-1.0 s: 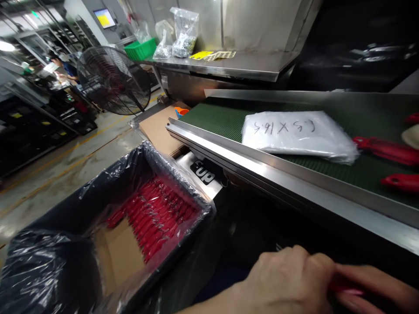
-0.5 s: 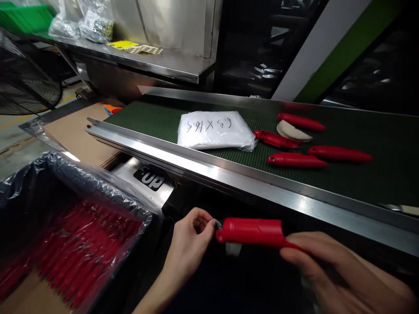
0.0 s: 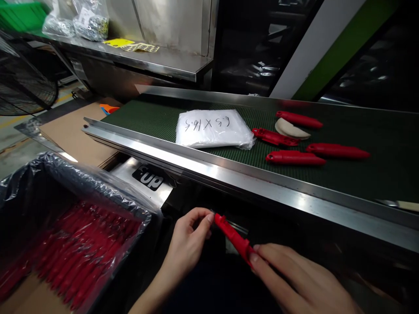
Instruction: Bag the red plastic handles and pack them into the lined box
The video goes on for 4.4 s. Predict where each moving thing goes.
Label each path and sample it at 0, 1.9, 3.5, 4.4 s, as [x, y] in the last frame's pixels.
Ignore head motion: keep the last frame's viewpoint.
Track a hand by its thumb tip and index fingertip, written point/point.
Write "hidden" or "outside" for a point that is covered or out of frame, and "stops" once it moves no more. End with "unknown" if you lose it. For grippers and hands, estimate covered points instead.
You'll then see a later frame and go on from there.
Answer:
red plastic handle: [234, 237] outside hidden hidden
red plastic handle: [295, 158] hidden [272, 173] [213, 215]
small clear plastic bag: [217, 218] outside hidden hidden
left hand: [213, 212]/[214, 218] outside [173, 207]/[160, 176] [185, 213]/[186, 203]

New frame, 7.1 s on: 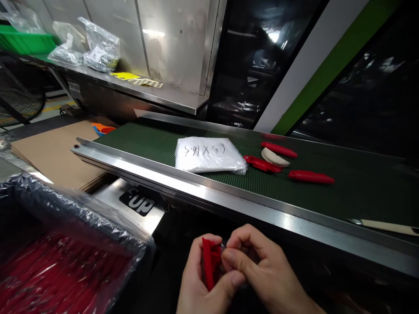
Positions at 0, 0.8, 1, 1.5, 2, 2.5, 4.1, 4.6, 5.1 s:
red plastic handle: [211, 262] [230, 257] [230, 268] [213, 276] [202, 253] hidden hidden hidden hidden
small clear plastic bag: [224, 248] [204, 247] [199, 247] [193, 250] [180, 242] hidden hidden hidden hidden
left hand: [246, 268]/[220, 245] [201, 266]/[202, 244] [198, 249]/[198, 251] [190, 253]/[193, 256] [187, 274]/[193, 270] outside unknown
right hand: [221, 253]/[228, 260] [260, 275]/[252, 270] [273, 306]/[256, 297] [256, 310]/[229, 297] [229, 273]/[222, 267] outside unknown

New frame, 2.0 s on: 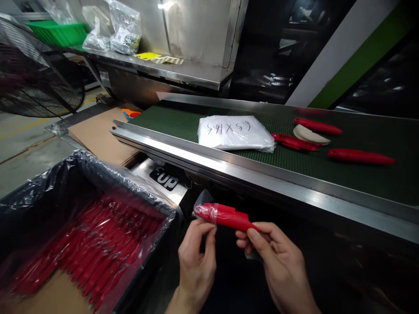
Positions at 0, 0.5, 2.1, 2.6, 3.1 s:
red plastic handle: [361, 157] [361, 157] [361, 157] [354, 152] [350, 152]
left hand: [212, 233]/[218, 229] [220, 262]/[228, 260] unknown
right hand: [252, 235]/[245, 230] [241, 271]/[220, 273] unknown

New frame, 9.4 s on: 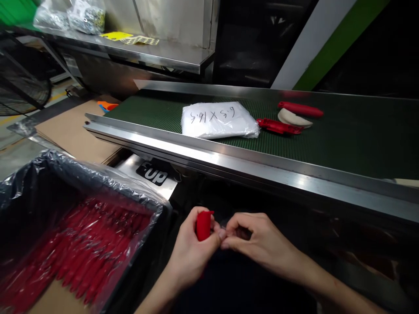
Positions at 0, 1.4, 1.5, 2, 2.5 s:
red plastic handle: [204, 229] [219, 235] [220, 228] [222, 226] [213, 234]
small clear plastic bag: [222, 232] hidden hidden [216, 204] [209, 211]
left hand: [228, 229]/[215, 223] [208, 236]/[217, 208] [205, 232]/[211, 206] [195, 208]/[196, 212] [196, 216]/[200, 219]
right hand: [222, 240]/[232, 245] [227, 245]/[226, 246] [238, 236]/[237, 241] [264, 256]/[245, 250] [248, 262]/[224, 253]

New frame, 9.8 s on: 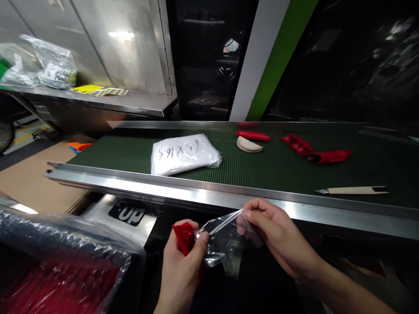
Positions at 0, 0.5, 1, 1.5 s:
red plastic handle: [187, 246] [199, 256] [193, 243] [202, 242]
small clear plastic bag: [226, 234] [227, 234] [219, 240] [220, 247]
left hand: [207, 229]/[196, 228] [216, 247]/[210, 240] [219, 238]/[210, 239] [211, 240]/[209, 231]
right hand: [242, 209]/[243, 217] [226, 228]/[226, 216] [220, 238]/[222, 230] [228, 243]/[216, 236]

